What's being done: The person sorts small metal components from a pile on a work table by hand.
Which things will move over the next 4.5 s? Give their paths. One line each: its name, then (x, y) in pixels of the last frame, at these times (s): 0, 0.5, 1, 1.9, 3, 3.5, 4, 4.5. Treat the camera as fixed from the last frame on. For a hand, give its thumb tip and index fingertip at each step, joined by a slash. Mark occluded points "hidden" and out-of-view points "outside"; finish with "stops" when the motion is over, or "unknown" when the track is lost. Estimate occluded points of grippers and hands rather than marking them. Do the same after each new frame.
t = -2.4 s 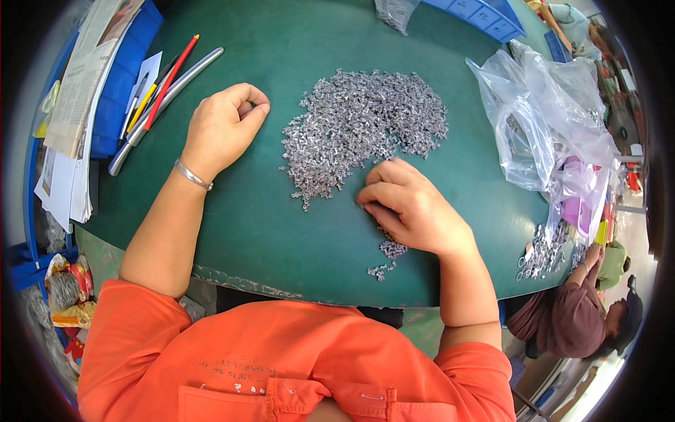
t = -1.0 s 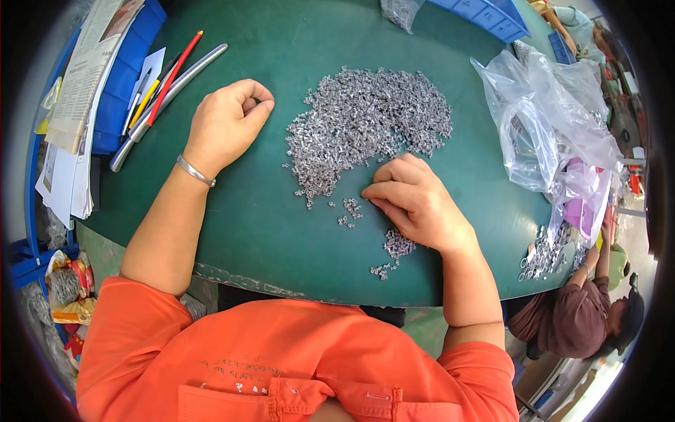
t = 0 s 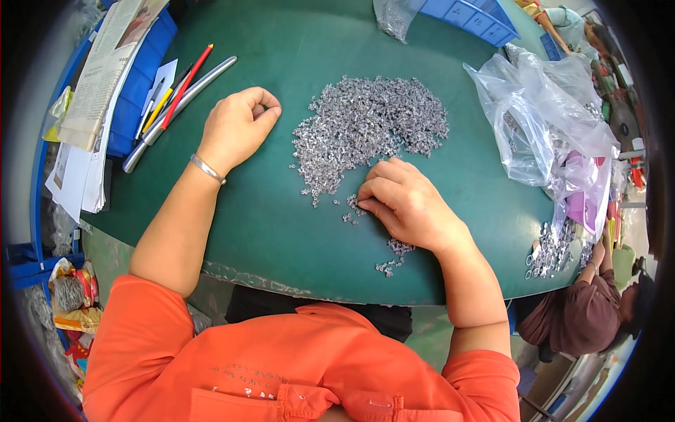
left hand: (274, 112)/(270, 110) (272, 112)/(268, 109) (272, 110)/(268, 109) (273, 113)/(271, 110) outside/(305, 421) outside outside outside/(314, 421)
right hand: (368, 203)/(369, 198) (379, 204)/(374, 198) (385, 207)/(370, 204) (377, 202)/(371, 193) (406, 220)/(400, 214) (405, 223)/(399, 212) (395, 227)/(391, 221) (372, 215)/(364, 207)

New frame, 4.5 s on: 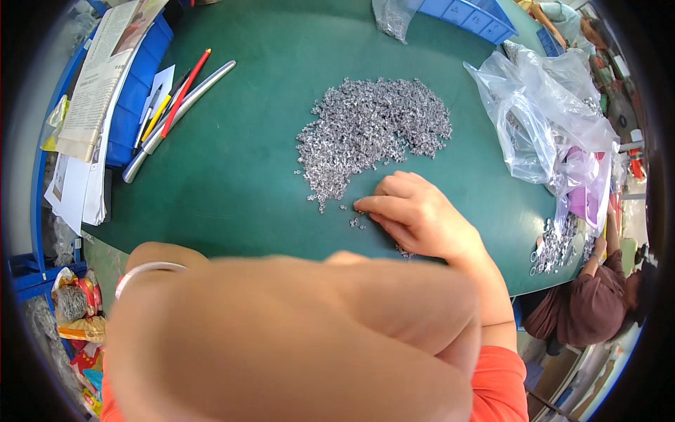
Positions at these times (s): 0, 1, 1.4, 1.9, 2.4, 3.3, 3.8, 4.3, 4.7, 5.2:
left hand: outside (384, 315)/(392, 305) stops
right hand: (378, 218)/(369, 210) (387, 212)/(382, 207) (385, 219)/(378, 215) (393, 222)/(386, 216) (391, 196)/(397, 189) (384, 231)/(378, 221) (410, 202)/(404, 195) (397, 223)/(388, 220) (372, 225)/(367, 215) (361, 223)/(355, 214)

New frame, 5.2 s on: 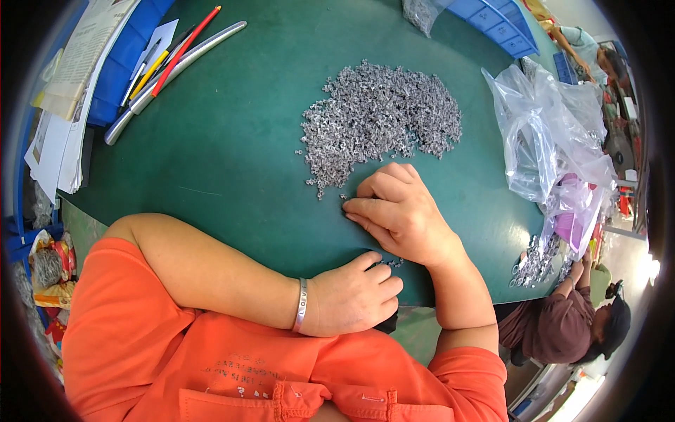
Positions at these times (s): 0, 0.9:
small silver metal component: (346, 213) (362, 219)
right hand: (357, 215)/(354, 205) (373, 223)/(371, 214)

